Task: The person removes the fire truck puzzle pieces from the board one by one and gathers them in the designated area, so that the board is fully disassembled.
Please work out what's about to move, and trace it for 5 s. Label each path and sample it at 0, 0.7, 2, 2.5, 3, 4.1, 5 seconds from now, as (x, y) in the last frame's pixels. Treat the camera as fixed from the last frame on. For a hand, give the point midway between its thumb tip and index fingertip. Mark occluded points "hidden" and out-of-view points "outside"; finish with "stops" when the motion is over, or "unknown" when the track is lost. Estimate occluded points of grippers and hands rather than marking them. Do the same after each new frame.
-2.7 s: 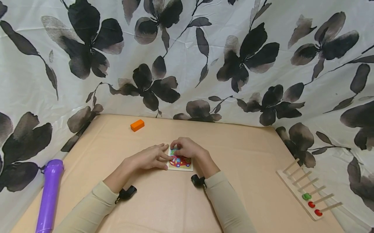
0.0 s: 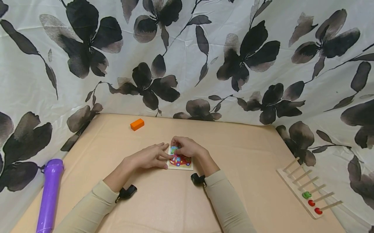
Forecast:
blue and green corner puzzle piece: (174, 150) (175, 149) (199, 145) (202, 148) stops
right hand: (171, 150) (173, 148) (198, 144) (202, 145) stops

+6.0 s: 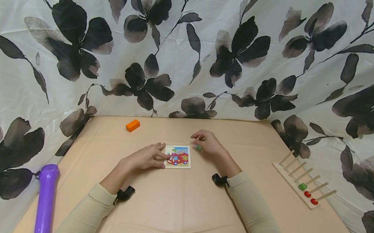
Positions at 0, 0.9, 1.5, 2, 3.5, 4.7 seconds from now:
right hand: (191, 141) (177, 142) (173, 150) (172, 152) stops

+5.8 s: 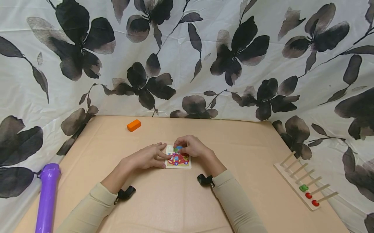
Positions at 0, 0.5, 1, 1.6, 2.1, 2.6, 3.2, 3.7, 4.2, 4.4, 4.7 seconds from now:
green and blue edge puzzle piece: (178, 149) (179, 148) (182, 142) (196, 139) (202, 140) (207, 144) (209, 146) stops
right hand: (174, 150) (174, 149) (178, 144) (193, 139) (201, 139) (208, 141) (208, 145) stops

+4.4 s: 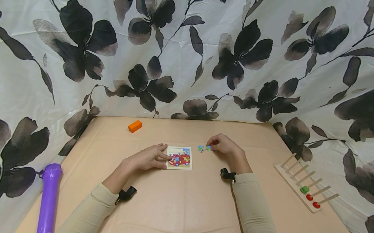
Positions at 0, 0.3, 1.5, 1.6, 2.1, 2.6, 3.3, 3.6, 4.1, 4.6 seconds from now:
right hand: (208, 148) (208, 148) (204, 133) (203, 133) (190, 140) (186, 146) (183, 153) stops

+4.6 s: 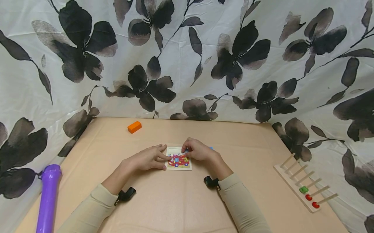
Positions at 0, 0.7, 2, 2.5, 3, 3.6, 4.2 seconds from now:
blue corner puzzle piece with red tip: (186, 152) (186, 152) (186, 151) (187, 151) (192, 146) (203, 141) (214, 143)
right hand: (182, 155) (181, 155) (183, 151) (184, 151) (191, 145) (203, 139) (213, 141)

